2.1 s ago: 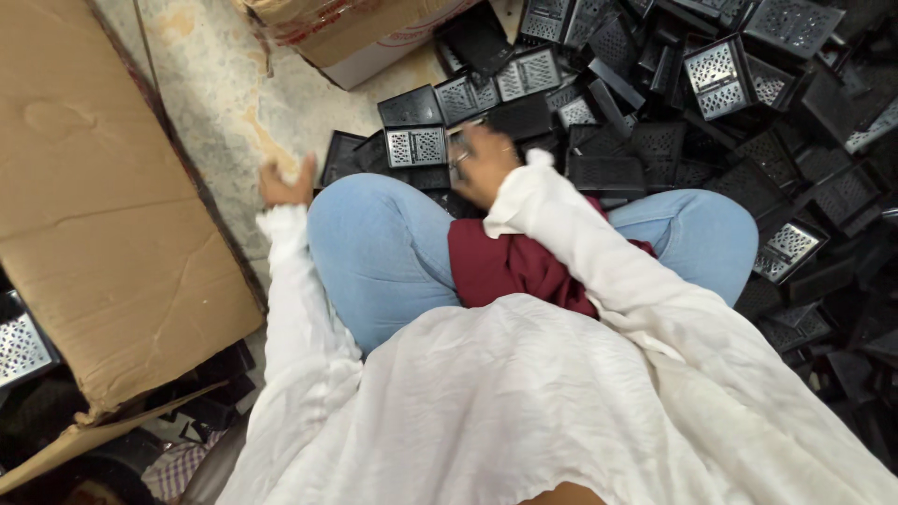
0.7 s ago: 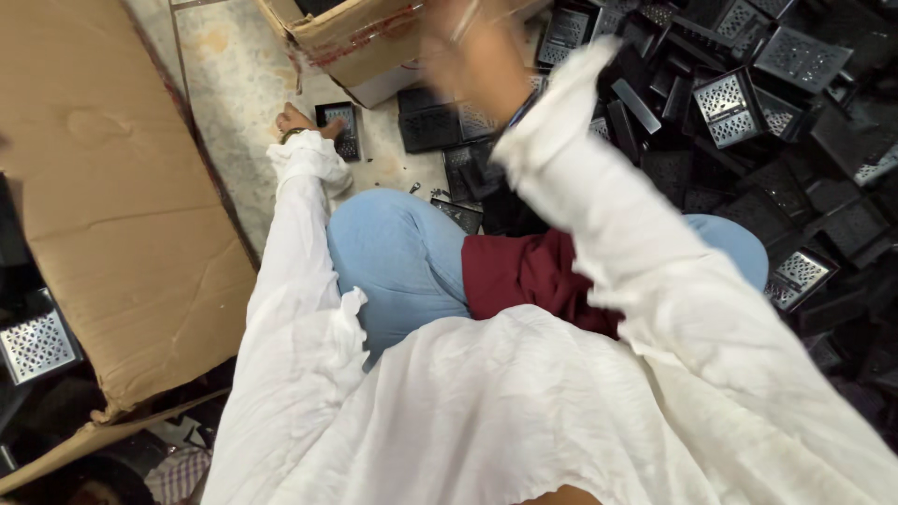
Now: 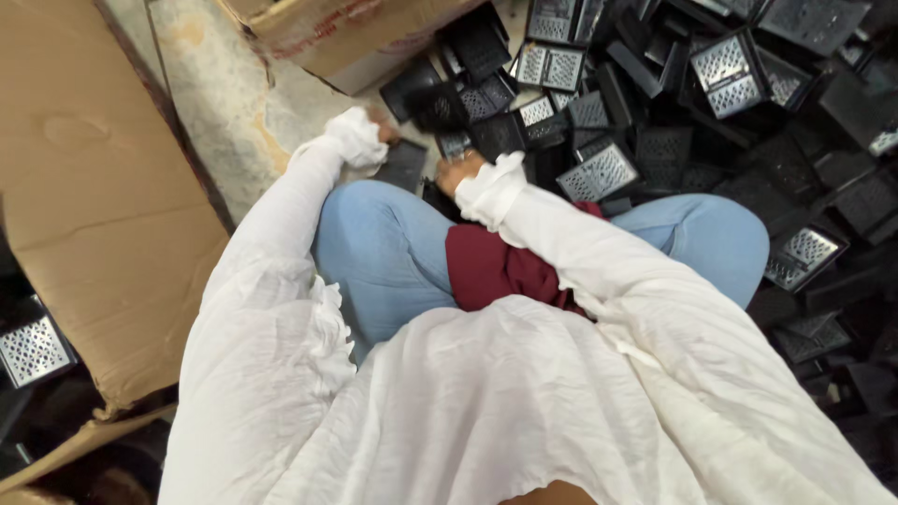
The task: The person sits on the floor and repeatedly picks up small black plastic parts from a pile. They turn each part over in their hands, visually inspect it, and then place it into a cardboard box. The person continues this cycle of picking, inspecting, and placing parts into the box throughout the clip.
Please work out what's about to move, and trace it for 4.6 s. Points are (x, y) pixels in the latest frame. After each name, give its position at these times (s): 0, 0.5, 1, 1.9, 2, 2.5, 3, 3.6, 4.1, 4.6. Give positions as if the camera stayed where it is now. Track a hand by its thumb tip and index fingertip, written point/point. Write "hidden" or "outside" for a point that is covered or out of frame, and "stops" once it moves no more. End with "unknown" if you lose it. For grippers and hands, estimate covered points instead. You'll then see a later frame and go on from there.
black plastic grater part: (403, 163) (472, 102) (490, 149) (489, 139) (496, 138) (483, 131) (502, 136) (517, 121) (502, 136) (501, 130)
left hand: (390, 152)/(393, 148) (466, 66)/(460, 54) (477, 109)/(485, 78) (475, 69)/(479, 73) (486, 72)/(487, 73) (490, 81)/(493, 83) (504, 99)/(500, 91) (520, 107)/(523, 104) (443, 82)/(503, 77) (488, 89)/(499, 65)
right hand: (459, 191)/(445, 178) (634, 92)/(651, 71) (492, 148)/(481, 143) (688, 64)/(704, 48) (709, 35)/(726, 14) (643, 45)/(648, 31) (617, 146)/(622, 136) (516, 155)/(550, 99) (495, 178)/(515, 131) (523, 149)/(527, 112)

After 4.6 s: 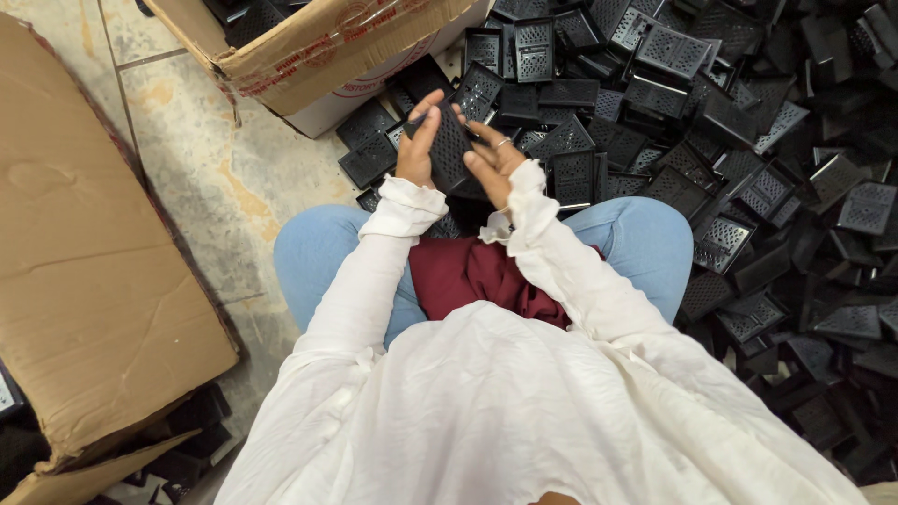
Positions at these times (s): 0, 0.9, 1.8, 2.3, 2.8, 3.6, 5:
black plastic grater part: hidden hidden (449, 148) (435, 147) (467, 140) (474, 125) hidden
left hand: (434, 112)/(442, 94) (376, 84)/(395, 92) (428, 115)/(439, 88) (427, 102)/(429, 104) (467, 116)/(475, 122) (463, 117)/(461, 123) (323, 79)/(362, 56)

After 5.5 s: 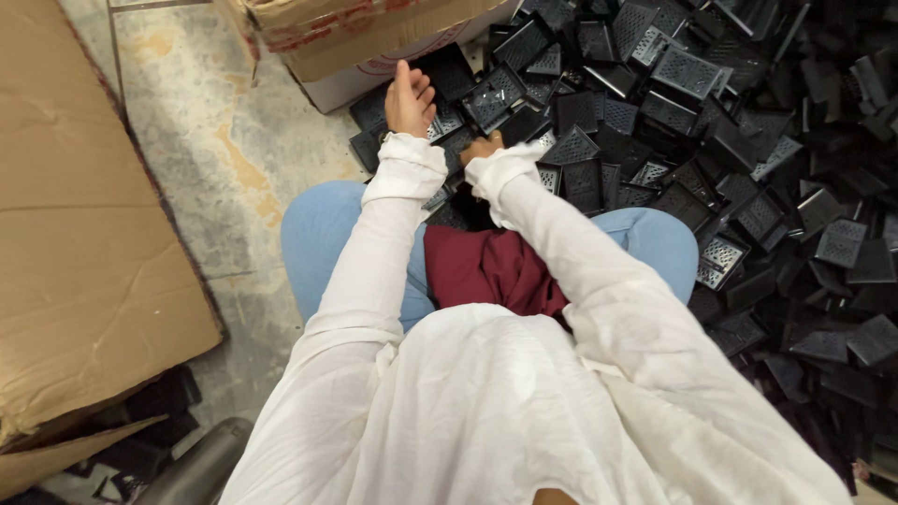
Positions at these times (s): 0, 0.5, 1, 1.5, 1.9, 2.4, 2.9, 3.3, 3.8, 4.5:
black plastic grater part: (460, 149) (490, 121) (458, 117) (477, 123) (478, 118) (474, 115) hidden hidden hidden hidden
black plastic grater part: hidden hidden hidden hidden hidden hidden hidden (449, 204) (486, 122) (458, 116)
left hand: (397, 46)/(419, 55) (502, 102)/(468, 69) (422, 58)/(452, 61) (418, 68)/(473, 66) (475, 89)/(477, 70) (454, 75)/(472, 53) (342, 61)/(377, 51) (372, 49)/(406, 51) (474, 86)/(474, 94) (420, 64)/(453, 62)
right hand: (477, 178)/(474, 165) (493, 145)/(488, 137) (553, 132)/(589, 92) (470, 147)/(483, 111) (469, 145)/(481, 102) (492, 132)/(488, 110) (460, 45)/(467, 29) (422, 189)/(420, 168) (477, 168)/(487, 160) (518, 162)/(539, 144)

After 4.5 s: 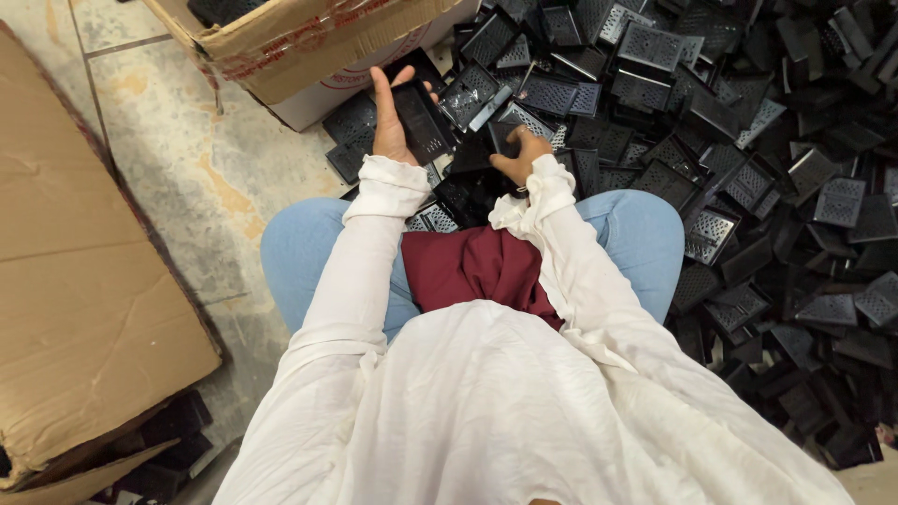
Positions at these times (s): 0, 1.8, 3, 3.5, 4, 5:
black plastic grater part: hidden hidden (428, 133) (436, 117) (451, 135) (448, 128)
left hand: (373, 76)/(409, 69) (302, 75)/(337, 64) (436, 100)/(429, 92) (425, 85)/(416, 111) (461, 104)/(454, 101) (449, 105)/(443, 85)
right hand: (490, 159)/(510, 137) (402, 69)/(400, 56) (509, 122)/(524, 110) (514, 112)/(535, 88) (501, 110)/(509, 100) (437, 160)/(449, 127)

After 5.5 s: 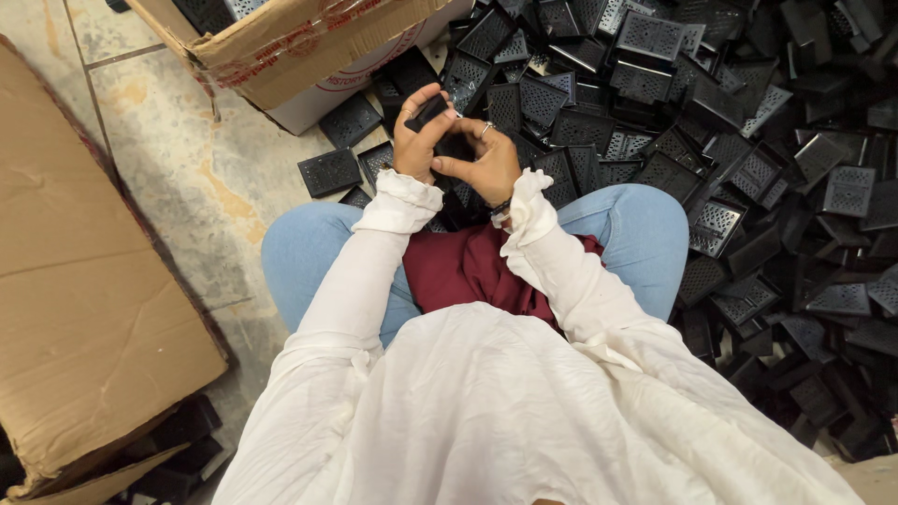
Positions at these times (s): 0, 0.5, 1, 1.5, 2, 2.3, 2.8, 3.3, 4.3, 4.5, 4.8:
black plastic grater part: hidden hidden hidden hidden (440, 153) (438, 149) (338, 98) (348, 106) (445, 93) (442, 99) (422, 115)
left hand: (446, 111)/(435, 87) (444, 113)/(439, 92) (421, 101)/(438, 88) (410, 77)/(425, 75) (271, 71)/(302, 66) (336, 58)/(364, 65) (325, 60)/(295, 44) (319, 62)/(309, 62) (428, 83)/(433, 99) (431, 95)/(432, 91) (368, 72)/(417, 73)
right hand: (438, 167)/(446, 128) (450, 163)/(455, 124) (437, 160)/(447, 122) (463, 132)/(455, 120) (401, 70)/(404, 18) (443, 176)/(445, 127) (382, 118)/(381, 107) (444, 130)/(427, 117) (478, 105)/(468, 105) (451, 131)/(475, 90) (436, 130)/(446, 93)

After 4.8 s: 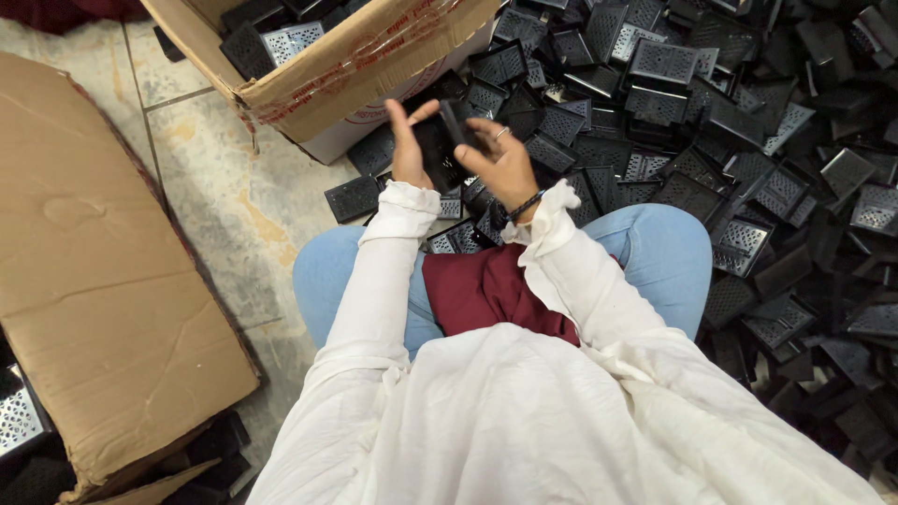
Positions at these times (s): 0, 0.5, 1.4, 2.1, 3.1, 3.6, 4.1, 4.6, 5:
black plastic grater part: hidden hidden (444, 188) (456, 179) (442, 170) (453, 175) (435, 163) hidden hidden
left hand: (393, 107)/(438, 106) (434, 118)/(442, 107) (376, 99)/(407, 101) (453, 225)/(465, 193) (374, 142)/(425, 123) (421, 143)/(439, 129) (406, 132)/(415, 103) (357, 117)/(376, 117) (435, 131)/(440, 136)
right hand: (456, 157)/(466, 123) (442, 177)/(454, 139) unknown

